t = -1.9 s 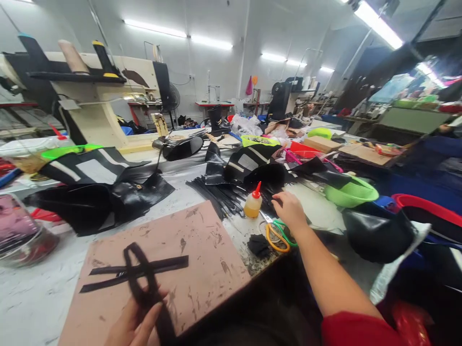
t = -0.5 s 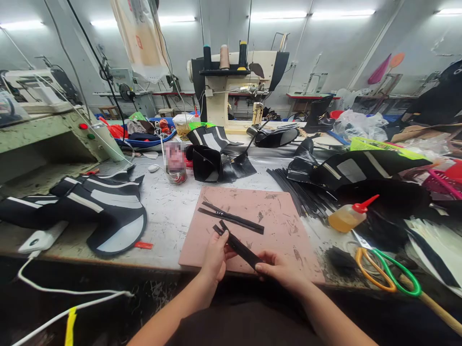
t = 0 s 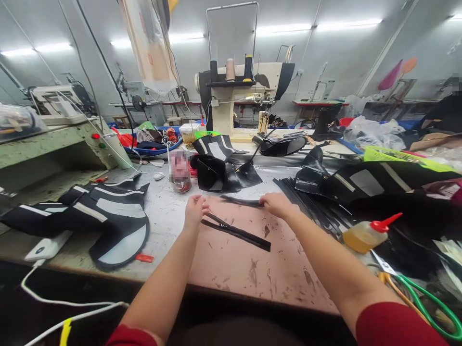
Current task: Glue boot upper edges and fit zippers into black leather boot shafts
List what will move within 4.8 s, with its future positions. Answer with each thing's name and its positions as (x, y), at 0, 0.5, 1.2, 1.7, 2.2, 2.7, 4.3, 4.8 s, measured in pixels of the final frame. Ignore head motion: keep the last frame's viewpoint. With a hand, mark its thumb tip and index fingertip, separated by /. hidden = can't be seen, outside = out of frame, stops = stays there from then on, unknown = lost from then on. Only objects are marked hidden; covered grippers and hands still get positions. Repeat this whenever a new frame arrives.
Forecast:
black zipper: (245, 202) (257, 203) (257, 203) (257, 203) (252, 203) (272, 270) (270, 283) (269, 282)
black zipper: (237, 232) (240, 238) (255, 262) (238, 233) (175, 213) stops
black leather boot upper with buckle: (105, 223) (105, 223) (105, 223) (105, 223) (105, 223) (105, 223) (106, 226) (87, 216)
left hand: (206, 196)/(206, 198) (232, 238)/(234, 239) (224, 250)/(223, 247) (206, 225)/(202, 222) (150, 226)/(154, 226) (229, 264)/(235, 261) (87, 203)/(74, 198) (62, 191)/(69, 183)
right hand: (266, 201)/(260, 205) (246, 253)/(238, 239) (265, 281)/(255, 264) (269, 243)/(266, 234) (253, 202)/(244, 197) (282, 286)/(267, 275) (276, 305)/(265, 284) (258, 275)/(247, 272)

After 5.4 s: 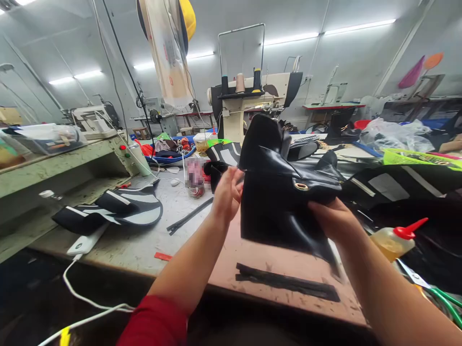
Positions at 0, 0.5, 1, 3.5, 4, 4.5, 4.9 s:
black leather boot upper with buckle: (282, 192) (275, 212) (277, 207) (278, 238) (281, 239) (281, 239) (278, 236)
left hand: (237, 172)/(244, 171) (257, 225)/(250, 203) (258, 223)/(253, 202) (251, 293)/(254, 282) (257, 293)/(262, 270) (271, 310)/(274, 276) (276, 308)/(280, 288)
right hand: (307, 206)/(300, 194) (292, 210)/(287, 211) (298, 203)/(299, 205) (270, 261)/(274, 258) unknown

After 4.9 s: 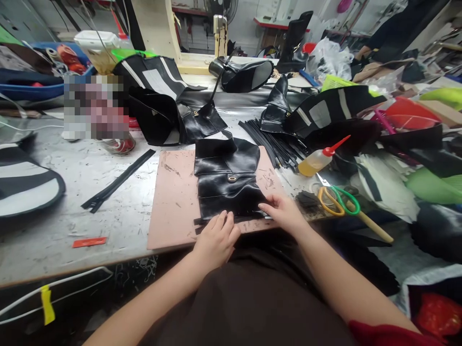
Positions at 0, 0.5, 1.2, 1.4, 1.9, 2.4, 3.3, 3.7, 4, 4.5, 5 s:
green and orange scissors: (334, 196) (334, 196) (334, 196) (334, 196) (334, 191) (323, 252) (309, 248) (332, 222) (359, 227) (354, 188) (354, 188)
left hand: (232, 245)/(235, 228) (247, 246)/(250, 223) (254, 238)/(255, 221) (261, 238)/(263, 214) (261, 240)/(261, 214) (261, 238)/(259, 213) (259, 235)/(260, 212) (258, 230)/(259, 209) (254, 229)/(261, 206) (256, 216)/(259, 207) (267, 210)/(264, 213)
right hand: (258, 205)/(263, 207) (258, 204)/(262, 207) (264, 203)/(268, 199) (270, 204)/(273, 201) (330, 196)/(327, 189) (314, 252)/(308, 224) (294, 226)/(279, 230) (318, 218)/(323, 203) (334, 218)/(336, 201) (290, 201)/(284, 196) (268, 212)/(267, 213)

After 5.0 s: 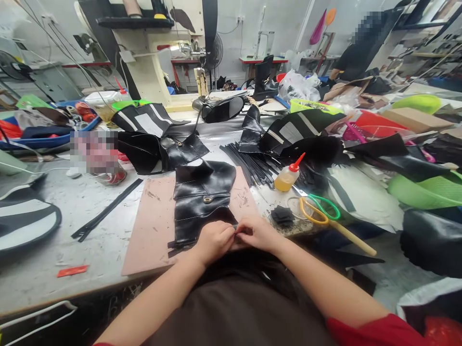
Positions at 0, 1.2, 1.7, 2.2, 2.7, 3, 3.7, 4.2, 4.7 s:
black leather boot upper with buckle: (204, 203) (204, 203) (204, 203) (204, 202) (204, 202) (204, 202) (204, 202) (202, 206) (194, 212)
left hand: (235, 233)/(235, 235) (233, 233)/(232, 237) (235, 236)/(236, 237) (235, 237)/(235, 237) (235, 236)/(234, 238) (236, 238)/(235, 238) (232, 235)/(232, 239) (229, 262)/(230, 251) (174, 233)/(174, 215)
right hand: (240, 234)/(238, 236) (239, 234)/(236, 236) (240, 235)/(238, 237) (239, 236)/(237, 239) (238, 238)/(236, 238) (238, 238)/(237, 238) (258, 240)/(263, 239) (244, 221)/(247, 226) (211, 201)/(209, 198)

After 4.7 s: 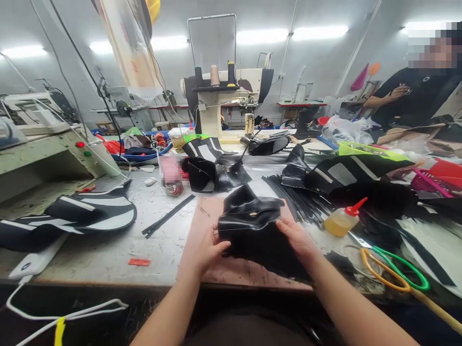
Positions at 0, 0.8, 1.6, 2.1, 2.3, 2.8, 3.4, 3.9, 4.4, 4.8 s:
black zipper: hidden hidden (244, 215) (257, 245) (260, 246) (245, 259) (249, 264) (251, 266) stops
black leather boot upper with buckle: (253, 229) (289, 310) (248, 234) (263, 268) (263, 264) (261, 260) (258, 264) stops
left hand: (232, 244)/(230, 227) (216, 324)/(233, 288) (228, 221)/(227, 217) (229, 243)/(230, 239) (233, 238)/(232, 239) (227, 246)/(219, 245) (221, 279)/(224, 283) (223, 279)/(228, 278) (228, 279)/(231, 282) (226, 282)/(229, 286)

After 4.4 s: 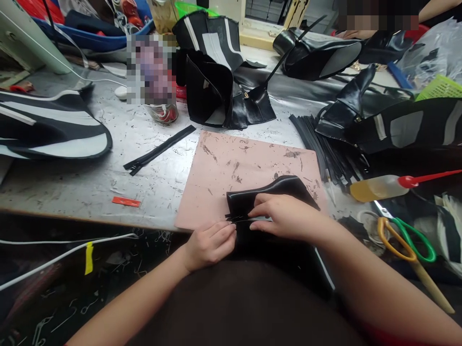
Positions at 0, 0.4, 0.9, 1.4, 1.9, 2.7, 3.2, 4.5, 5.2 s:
black zipper: (257, 218) (254, 216) (256, 215) (258, 213) (257, 213) (254, 211) hidden (257, 209) (262, 203)
black leather boot upper with buckle: (273, 225) (270, 223) (270, 224) (274, 223) (272, 222) (271, 220) (271, 218) (267, 209) (266, 205)
left hand: (231, 234)/(236, 238) (229, 235)/(232, 239) (227, 234)/(234, 235) (232, 234)/(235, 236) (230, 230)/(234, 231) (232, 235)/(237, 228) (244, 252)/(244, 217) (247, 231)/(261, 223) (253, 225)/(256, 225)
right hand: (250, 226)/(251, 223) (249, 222)/(253, 222) (249, 219)/(253, 219) (251, 219)/(257, 220) (250, 217)/(255, 219) (248, 215)/(253, 215) (246, 211)/(249, 210) (268, 206)/(268, 212) (291, 206)/(295, 214)

